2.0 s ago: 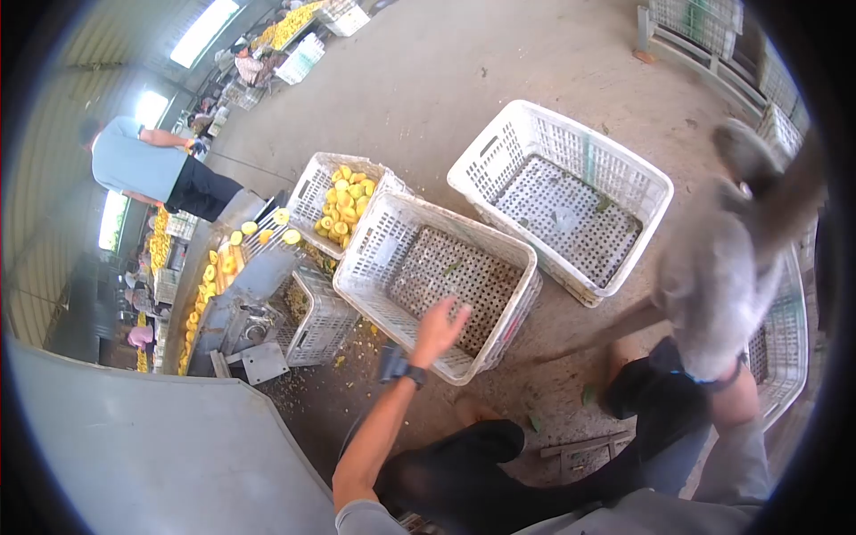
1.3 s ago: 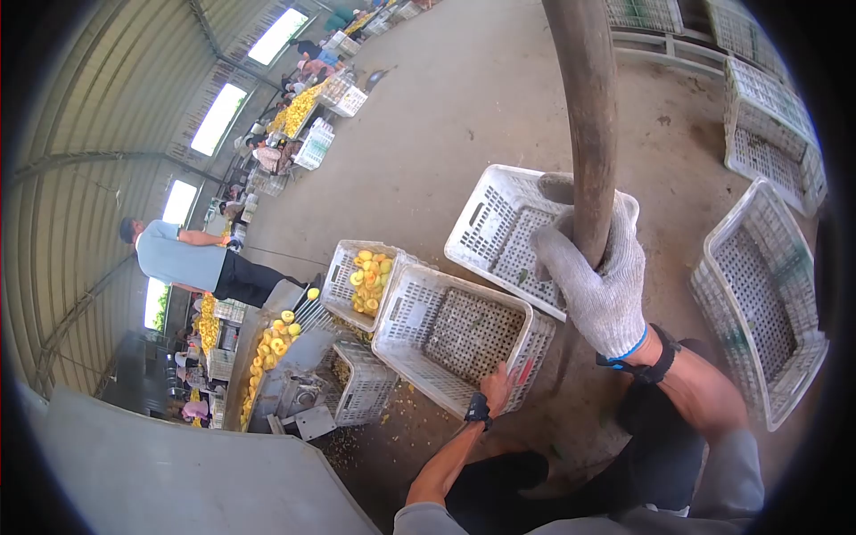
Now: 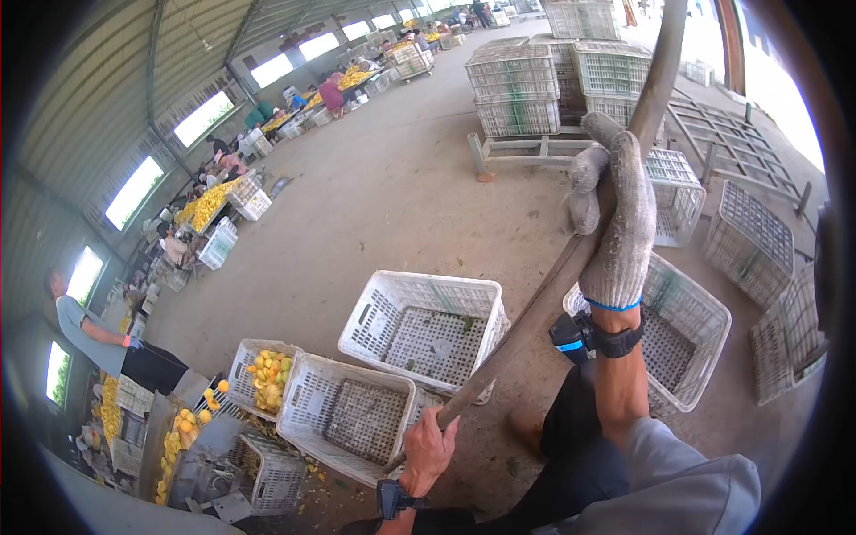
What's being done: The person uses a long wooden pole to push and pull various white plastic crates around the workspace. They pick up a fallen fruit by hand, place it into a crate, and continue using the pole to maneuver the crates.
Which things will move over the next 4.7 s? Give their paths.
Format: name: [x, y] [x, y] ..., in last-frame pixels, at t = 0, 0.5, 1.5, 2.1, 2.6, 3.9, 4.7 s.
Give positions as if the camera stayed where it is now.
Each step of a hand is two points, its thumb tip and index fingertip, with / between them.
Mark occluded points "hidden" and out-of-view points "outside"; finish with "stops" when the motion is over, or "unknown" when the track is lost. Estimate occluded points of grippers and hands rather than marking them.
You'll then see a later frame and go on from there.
long wooden pole: [542, 305] [467, 403] [455, 460] [430, 454] [424, 454] stops
left hand: [456, 419]/[440, 408] [420, 424]/[412, 413] [462, 462]/[465, 451] [471, 454]/[467, 452] stops
right hand: [628, 143]/[588, 123] [603, 339]/[569, 312] [543, 510]/[530, 481] [535, 507]/[527, 483] [538, 498]/[523, 478] [542, 499]/[534, 479] [542, 495]/[533, 477]

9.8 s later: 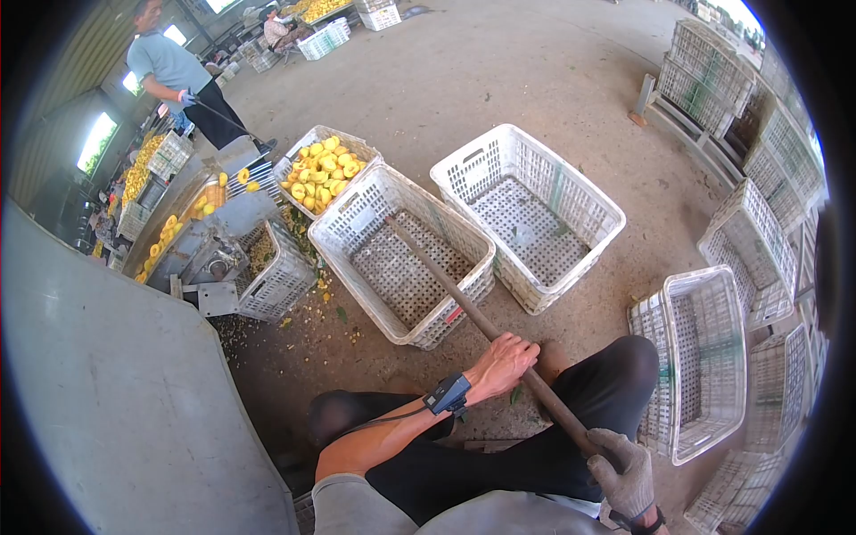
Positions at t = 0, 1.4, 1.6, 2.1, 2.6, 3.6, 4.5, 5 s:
long wooden pole: [495, 336] [495, 337] [495, 337] [495, 336] [494, 337] [479, 356] [458, 335] [376, 263]
white crate with red mark: [403, 254] [403, 254] [403, 254] [403, 254] [403, 254] [403, 254] [380, 250] [347, 231]
right hand: [595, 463]/[595, 437] [595, 463]/[594, 438] [595, 463]/[594, 438] [595, 463]/[595, 438] [595, 464]/[595, 439] [585, 486]/[593, 453] [557, 449]/[562, 414] [453, 330]/[440, 308]

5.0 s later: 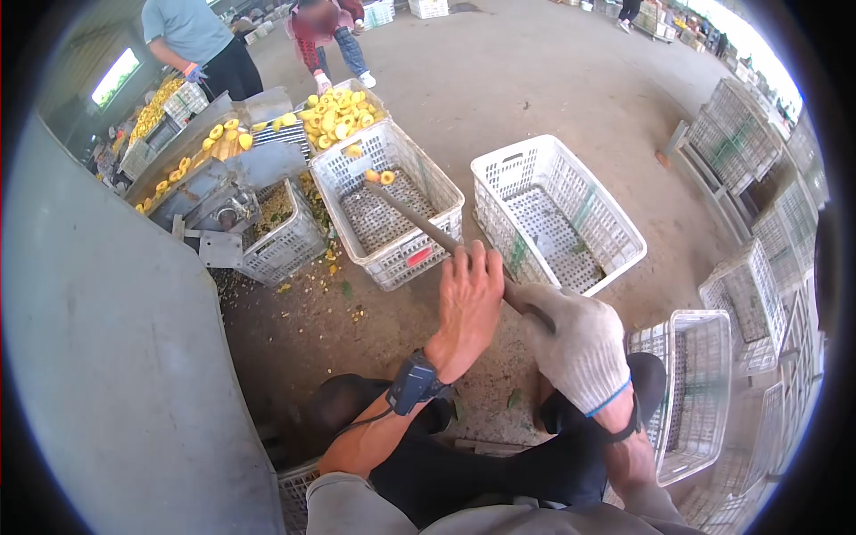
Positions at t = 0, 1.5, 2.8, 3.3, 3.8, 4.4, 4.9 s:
long wooden pole: [448, 243] [531, 243] [659, 326] [614, 336] [540, 322] [506, 322] [525, 319]
white crate with red mark: [388, 203] [358, 157] [359, 140] stops
bright white plastic crate: [555, 221] [555, 221] [564, 227] [531, 235] [447, 227] [419, 239] [422, 234]
left hand: [485, 293]/[489, 270] [514, 259]/[508, 213] [642, 315]/[645, 303] [582, 323]/[589, 311] [492, 301]/[495, 295] [452, 300]/[461, 289] [465, 298]/[476, 282]
right hand: [533, 327]/[522, 303] [673, 390]/[679, 345] unknown

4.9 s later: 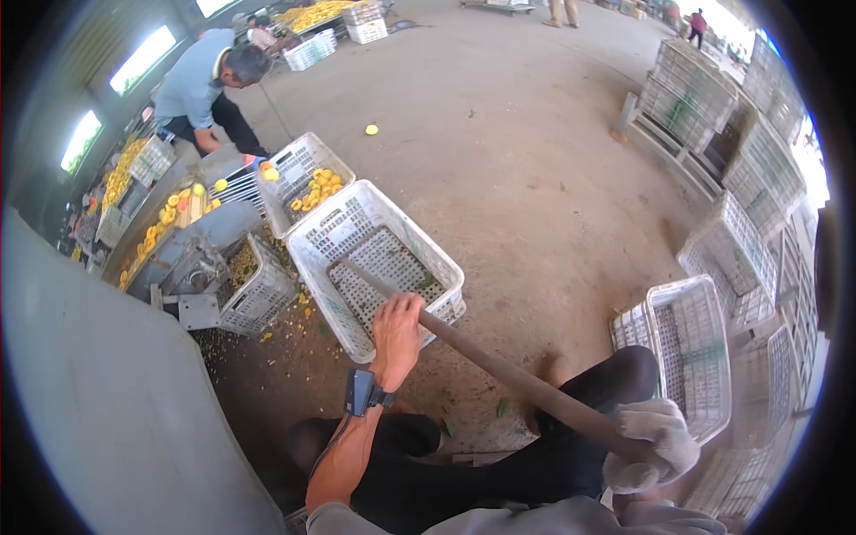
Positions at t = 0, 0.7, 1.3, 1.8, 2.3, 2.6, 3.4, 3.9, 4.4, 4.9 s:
long wooden pole: [455, 338] [517, 288] [542, 290] [542, 289] [509, 262] [510, 283] [491, 315] [496, 314] [472, 338] [499, 370]
white crate with green stripe: [679, 358] [679, 358] [679, 358] [679, 358] [679, 358] [683, 370] [650, 322] [591, 273] [594, 280] [594, 280]
left hand: [414, 324]/[420, 307] [450, 300]/[449, 263] [482, 289]/[482, 267] [488, 285]/[484, 269] [489, 273]/[483, 252] [497, 293]/[494, 269] [479, 322]/[481, 304] [488, 321]/[487, 304] [491, 335]/[493, 322] [506, 369]/[510, 363]
right hand: [628, 479]/[655, 424] [656, 331]/[674, 288] [664, 314]/[666, 277] [662, 305]/[669, 266] [720, 253]/[708, 215] [666, 325]/[678, 311] [615, 346]/[620, 346] [547, 278]/[553, 269] [706, 466]/[663, 421] [581, 517]/[584, 502]

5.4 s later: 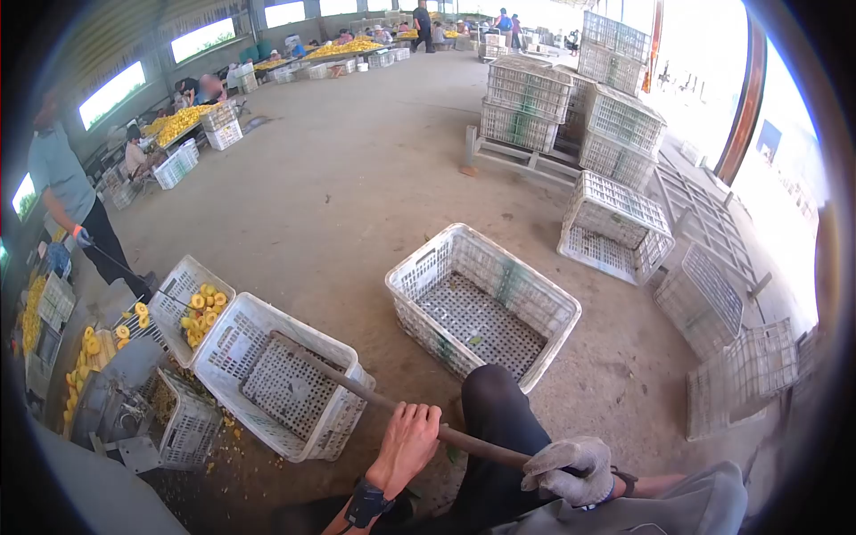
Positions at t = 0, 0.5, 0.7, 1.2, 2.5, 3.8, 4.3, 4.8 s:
long wooden pole: [421, 423] [420, 431] [419, 433] [420, 432] [389, 424] stops
right hand: [542, 481]/[532, 472] [534, 496]/[522, 494] [531, 498]/[521, 497] [532, 497]/[522, 495] [533, 493]/[521, 492] stops

